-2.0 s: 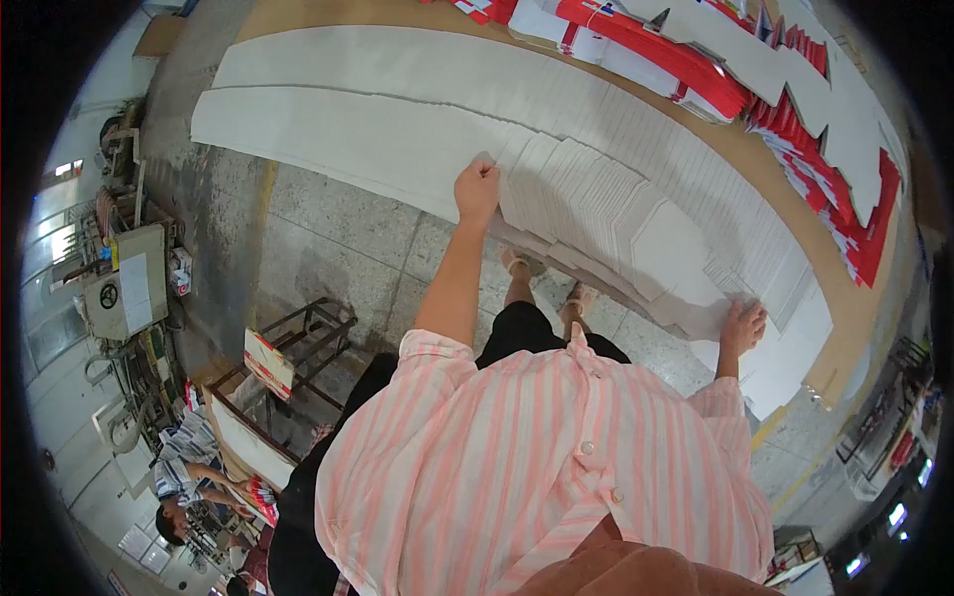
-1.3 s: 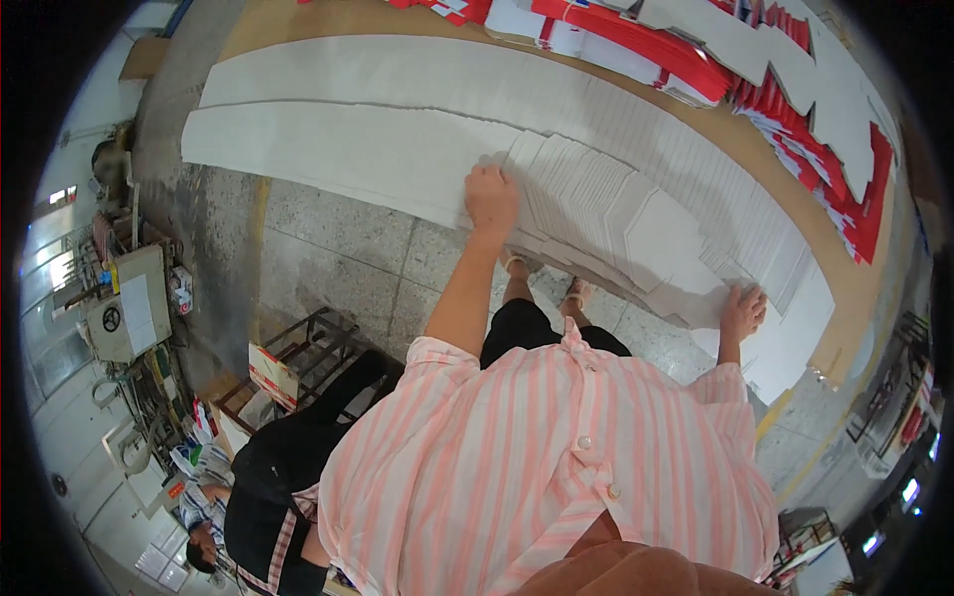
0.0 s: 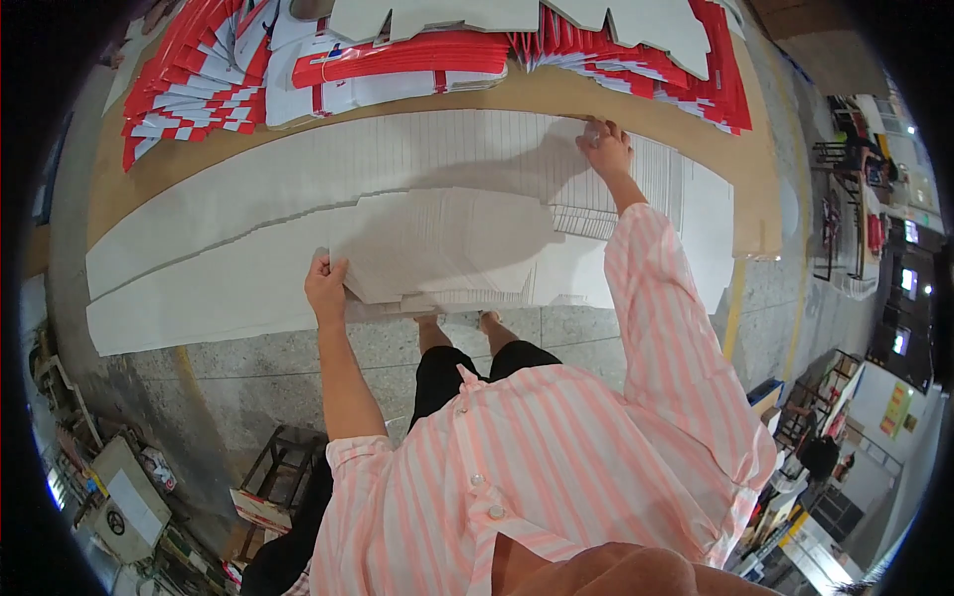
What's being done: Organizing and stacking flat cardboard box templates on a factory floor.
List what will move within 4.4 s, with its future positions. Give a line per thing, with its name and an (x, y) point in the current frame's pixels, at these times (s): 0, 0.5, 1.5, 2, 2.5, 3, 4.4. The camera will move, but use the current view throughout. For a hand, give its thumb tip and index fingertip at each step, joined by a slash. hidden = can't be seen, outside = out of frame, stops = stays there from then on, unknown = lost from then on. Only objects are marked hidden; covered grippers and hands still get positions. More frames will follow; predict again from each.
stack of white cardboard box templates: (470, 250) (471, 248) (462, 252) (467, 252) (478, 249) (491, 245) (487, 247)
right hand: (586, 141)/(600, 125) (593, 122)/(597, 121) (588, 123)/(590, 123) (639, 188)/(644, 167) (674, 291)/(666, 285) (671, 287)/(664, 284) (681, 272)/(704, 273)

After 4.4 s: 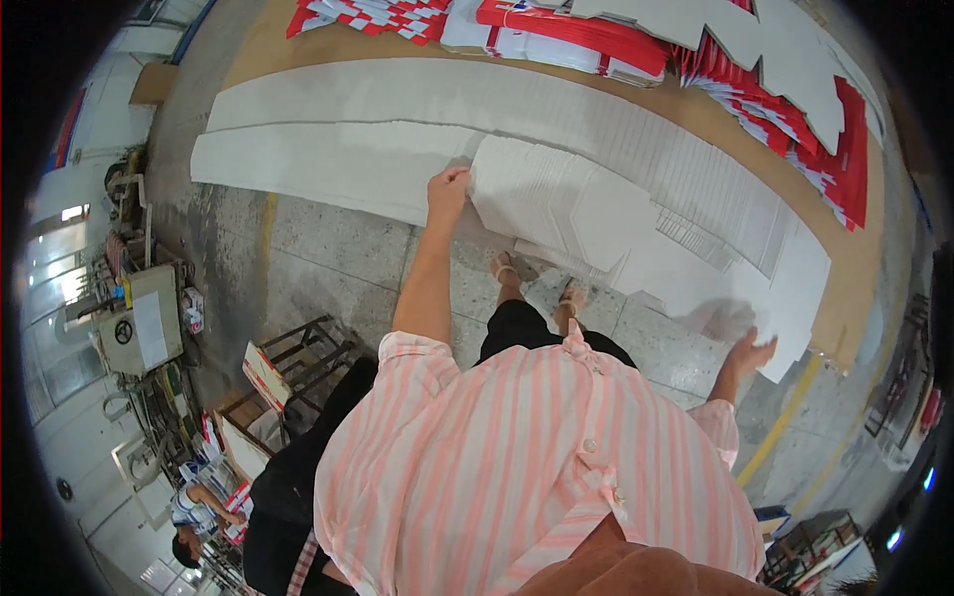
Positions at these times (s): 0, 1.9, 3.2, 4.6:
stack of white cardboard box templates: (596, 223) (617, 232) (605, 221) (612, 225)
left hand: (466, 174)/(471, 177) (520, 216)/(522, 225) (476, 194)/(485, 190) (495, 203)/(500, 196)
right hand: (758, 333)/(777, 345) (730, 273)/(753, 265) stops

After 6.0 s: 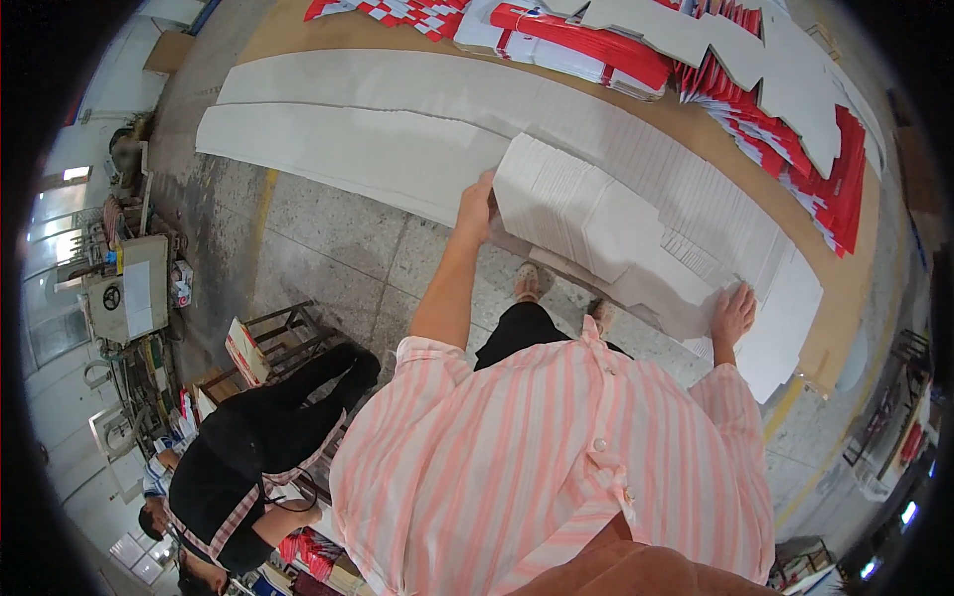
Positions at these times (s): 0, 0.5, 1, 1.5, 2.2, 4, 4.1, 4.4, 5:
stack of white cardboard box templates: (608, 231) (607, 230) (610, 234) (613, 233) (616, 235) (643, 270) (642, 270) (641, 269) (642, 261)
left hand: (490, 175)/(501, 175) (492, 173)/(503, 173) (494, 175)/(500, 176) (510, 182)/(499, 164) (507, 187)/(515, 186) (523, 194)/(522, 194) (523, 194)/(522, 194) (529, 197)/(529, 194) (561, 244)/(578, 234)

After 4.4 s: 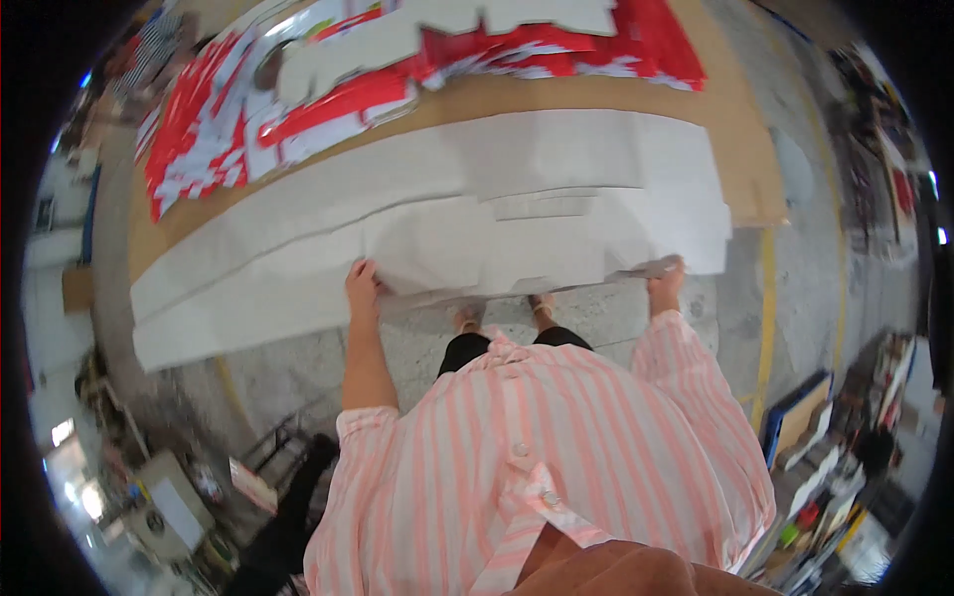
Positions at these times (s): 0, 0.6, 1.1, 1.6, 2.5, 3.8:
stack of white cardboard box templates: (507, 249) (487, 247) (516, 242) (500, 242) (660, 203) (673, 210)
left hand: (373, 262)/(374, 258) (408, 286)/(422, 265) (459, 265)/(450, 270) (436, 268)/(433, 267) (643, 255)/(651, 220) (661, 243)/(657, 217)
right hand: (682, 258)/(673, 253) (627, 199)/(640, 180) stops

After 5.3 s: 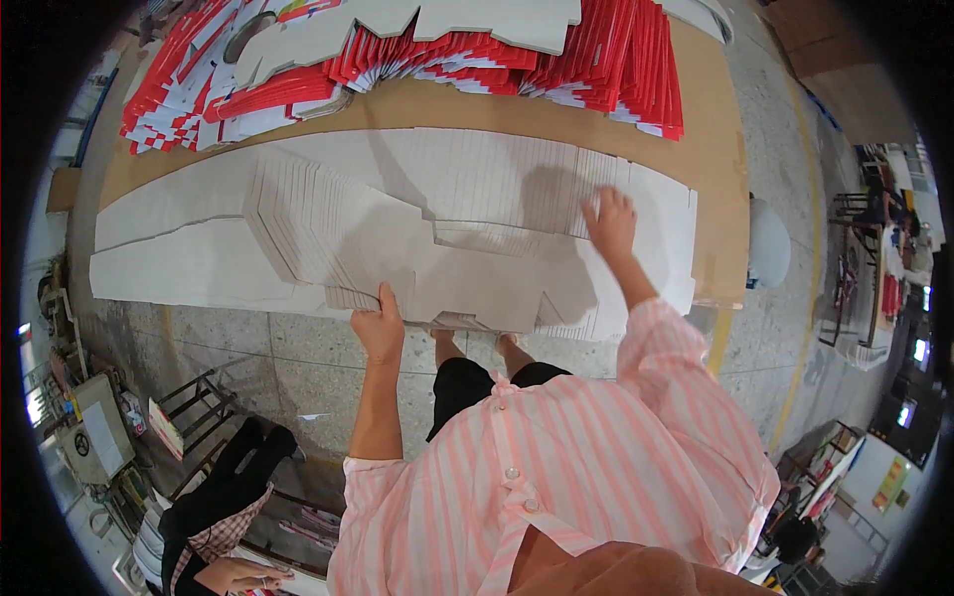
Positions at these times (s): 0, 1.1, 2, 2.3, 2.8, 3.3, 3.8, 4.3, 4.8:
stack of white cardboard box templates: (417, 261) (414, 259) (412, 264) (417, 262) (425, 264) (420, 260) (428, 263) (432, 259) (442, 269)
left hand: (386, 286)/(382, 288) (364, 288)/(357, 279) (352, 290)/(347, 281) (358, 288)/(349, 281) (352, 286)/(352, 278) (362, 285)/(357, 280) (362, 285)/(360, 280) (367, 285)/(369, 285) (323, 272)/(324, 274)

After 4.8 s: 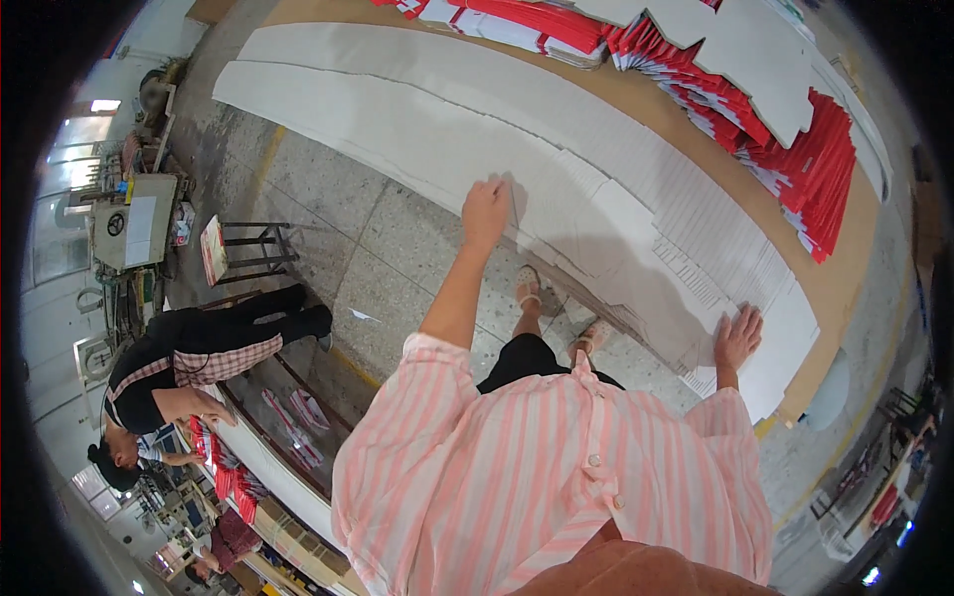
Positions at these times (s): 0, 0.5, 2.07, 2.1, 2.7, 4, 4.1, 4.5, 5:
stack of white cardboard box templates: (611, 253) (612, 244) (612, 257) (612, 257) (628, 264) (621, 261) (622, 258) (627, 262) (634, 271)
left hand: (504, 192)/(501, 194) (508, 169)/(504, 169) (509, 176)/(507, 177) (509, 176)/(507, 177) (532, 188)/(526, 183) (521, 186)/(524, 190) (521, 192)/(534, 199) (571, 240)/(562, 237) (574, 241)/(567, 234)

